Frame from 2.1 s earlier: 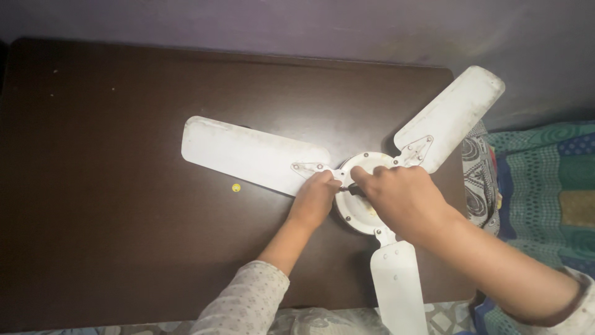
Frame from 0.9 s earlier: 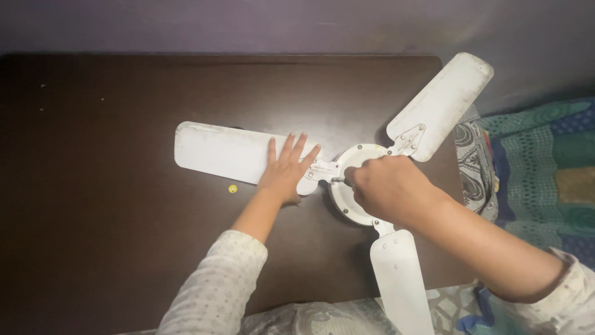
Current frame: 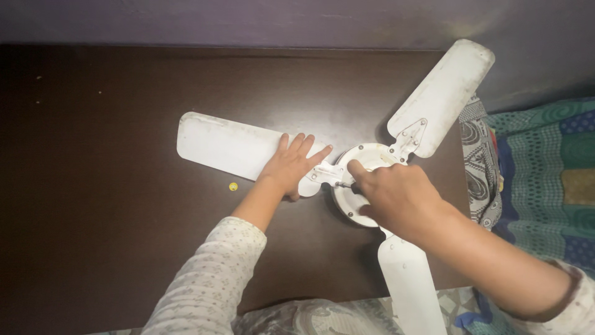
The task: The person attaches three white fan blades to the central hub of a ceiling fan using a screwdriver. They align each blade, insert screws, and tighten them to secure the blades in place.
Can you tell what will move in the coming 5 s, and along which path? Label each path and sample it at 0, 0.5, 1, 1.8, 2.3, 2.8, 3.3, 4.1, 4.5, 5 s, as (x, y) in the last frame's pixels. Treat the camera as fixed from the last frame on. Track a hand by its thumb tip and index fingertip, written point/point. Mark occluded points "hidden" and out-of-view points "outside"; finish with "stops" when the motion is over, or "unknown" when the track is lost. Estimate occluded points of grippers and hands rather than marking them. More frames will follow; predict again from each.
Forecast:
right hand: (363, 203)/(367, 179) (360, 193)/(365, 187) (368, 194)/(361, 175) (380, 195)/(366, 178) (358, 193)/(370, 180) (355, 188)/(374, 172) (347, 183)/(368, 165) (371, 187)/(376, 171) (358, 190)/(374, 172) (357, 187)/(381, 176)

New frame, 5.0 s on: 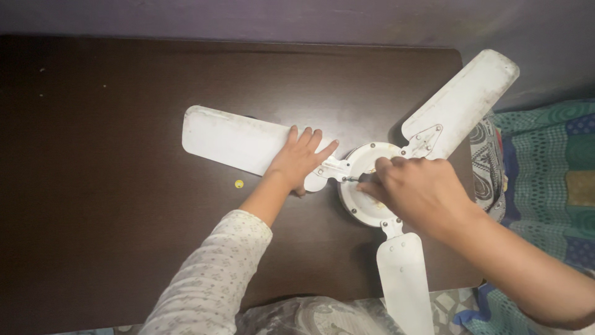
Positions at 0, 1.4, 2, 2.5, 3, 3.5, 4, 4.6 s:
black-handled screwdriver: (365, 179) (364, 178) (361, 178) (356, 183) (379, 188) (382, 190) (371, 185) (368, 176)
white fan blade: (255, 145) (255, 144) (264, 149) (267, 155) (286, 166) (296, 170) (267, 162) (253, 153)
left hand: (300, 194)/(336, 140) (300, 194)/(336, 140) (365, 193)/(369, 172) (363, 190)/(350, 168) (362, 189)/(358, 157) (361, 188)/(356, 156) (351, 188)/(358, 167) (330, 193)/(328, 175)
right hand: (366, 188)/(391, 177) (363, 187)/(380, 166) (346, 172)/(383, 190) (363, 193)/(350, 164) (380, 202)/(372, 181) (380, 202)/(371, 179) (360, 196)/(364, 174) (355, 178)/(375, 170)

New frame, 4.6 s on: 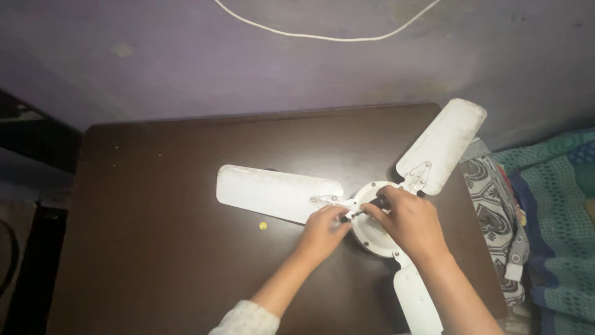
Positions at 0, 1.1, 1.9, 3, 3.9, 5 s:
black-handled screwdriver: (375, 204) (373, 199) (362, 202) (407, 164) (409, 191) (439, 194)
round black lid: hidden (279, 170) (306, 158) (308, 150) stops
small metal screw: hidden hidden hidden (318, 150) (370, 175) (397, 177)
left hand: (348, 224)/(344, 209) (271, 163)/(280, 160) (314, 157)/(312, 154) (319, 151)/(318, 147) (367, 178)/(364, 168) (393, 183)/(386, 174)
right hand: (364, 207)/(380, 198) (385, 196)/(392, 190) (381, 197)/(382, 195) (472, 139)/(444, 153) (378, 182)/(375, 180) (409, 181)/(403, 181)

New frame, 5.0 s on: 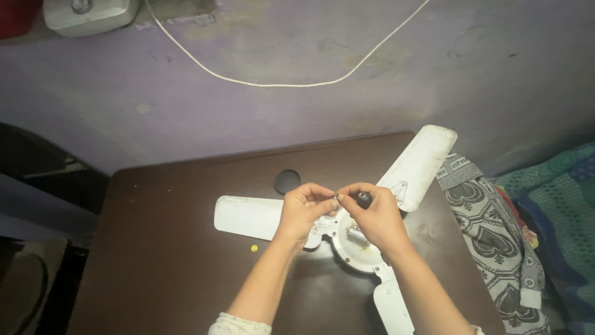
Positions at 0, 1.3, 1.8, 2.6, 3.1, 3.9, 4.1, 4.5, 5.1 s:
black-handled screwdriver: (365, 207) (427, 221) (421, 217) (407, 214) (377, 199) (350, 218) (348, 218) (347, 219) (342, 220)
small metal screw: (336, 195) (344, 233) (346, 235) hidden hidden (344, 228) (344, 229) (343, 228) hidden
left hand: (336, 201)/(332, 195) (342, 231)/(344, 229) (343, 236)/(345, 233) (344, 231)/(343, 229) (359, 214)/(366, 207) (345, 239)/(344, 225) (346, 236)/(345, 226) (345, 234)/(345, 228) (348, 231)/(347, 231)
right hand: (339, 197)/(338, 198) (438, 186)/(429, 205) (430, 185)/(424, 205) (400, 196)/(413, 199) (361, 196)/(373, 195) (362, 222)/(351, 215) (364, 223)/(351, 217) (363, 228)/(350, 219) (333, 221)/(350, 209)

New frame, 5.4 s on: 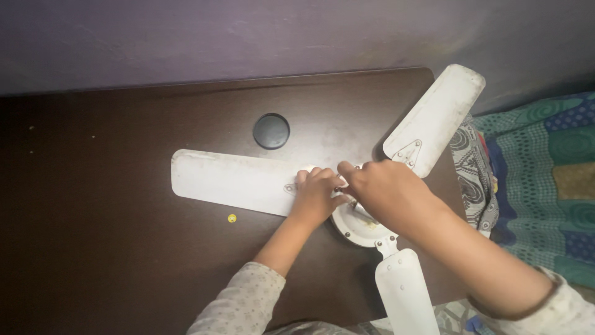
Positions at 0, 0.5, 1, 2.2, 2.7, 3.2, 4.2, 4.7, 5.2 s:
black-handled screwdriver: (346, 189) (345, 182) (344, 172) (345, 174) (345, 173) (336, 174) (355, 184) (353, 187) (347, 185)
white fan blade: (244, 181) (246, 180) (246, 179) (248, 178) (243, 175) (244, 169) (243, 179) (251, 173) (246, 176)
left hand: (347, 199)/(344, 190) (348, 193)/(348, 188) (351, 188)/(350, 177) (352, 184)/(351, 167) (348, 183)/(348, 171) (351, 182)/(346, 169) (346, 218)/(336, 206) stops
right hand: (358, 193)/(354, 176) (353, 186)/(364, 177) (342, 179)/(365, 173) (350, 181)/(363, 170) (340, 184)/(364, 174) (360, 184)/(353, 169) (368, 191)/(364, 171) (371, 198)/(370, 188) (365, 200)/(368, 191)

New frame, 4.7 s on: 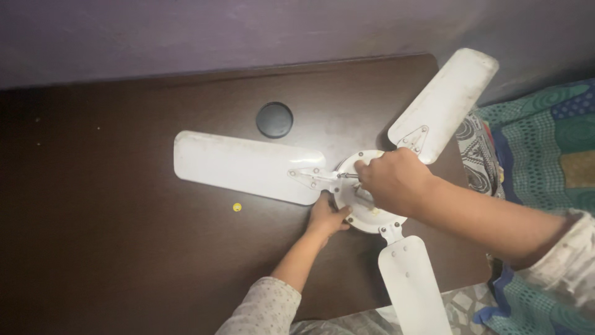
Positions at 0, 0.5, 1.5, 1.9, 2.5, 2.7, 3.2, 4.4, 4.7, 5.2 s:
left hand: (350, 209)/(339, 197) (348, 208)/(335, 196) (355, 201)/(342, 193) stops
right hand: (375, 186)/(374, 177) (369, 189)/(372, 180) (388, 194)/(366, 173) (387, 191)/(365, 172) (353, 191)/(355, 162) (355, 182)/(362, 164) (355, 182)/(357, 162) (364, 185)/(376, 176) (370, 188)/(375, 180) (358, 183)/(374, 178)

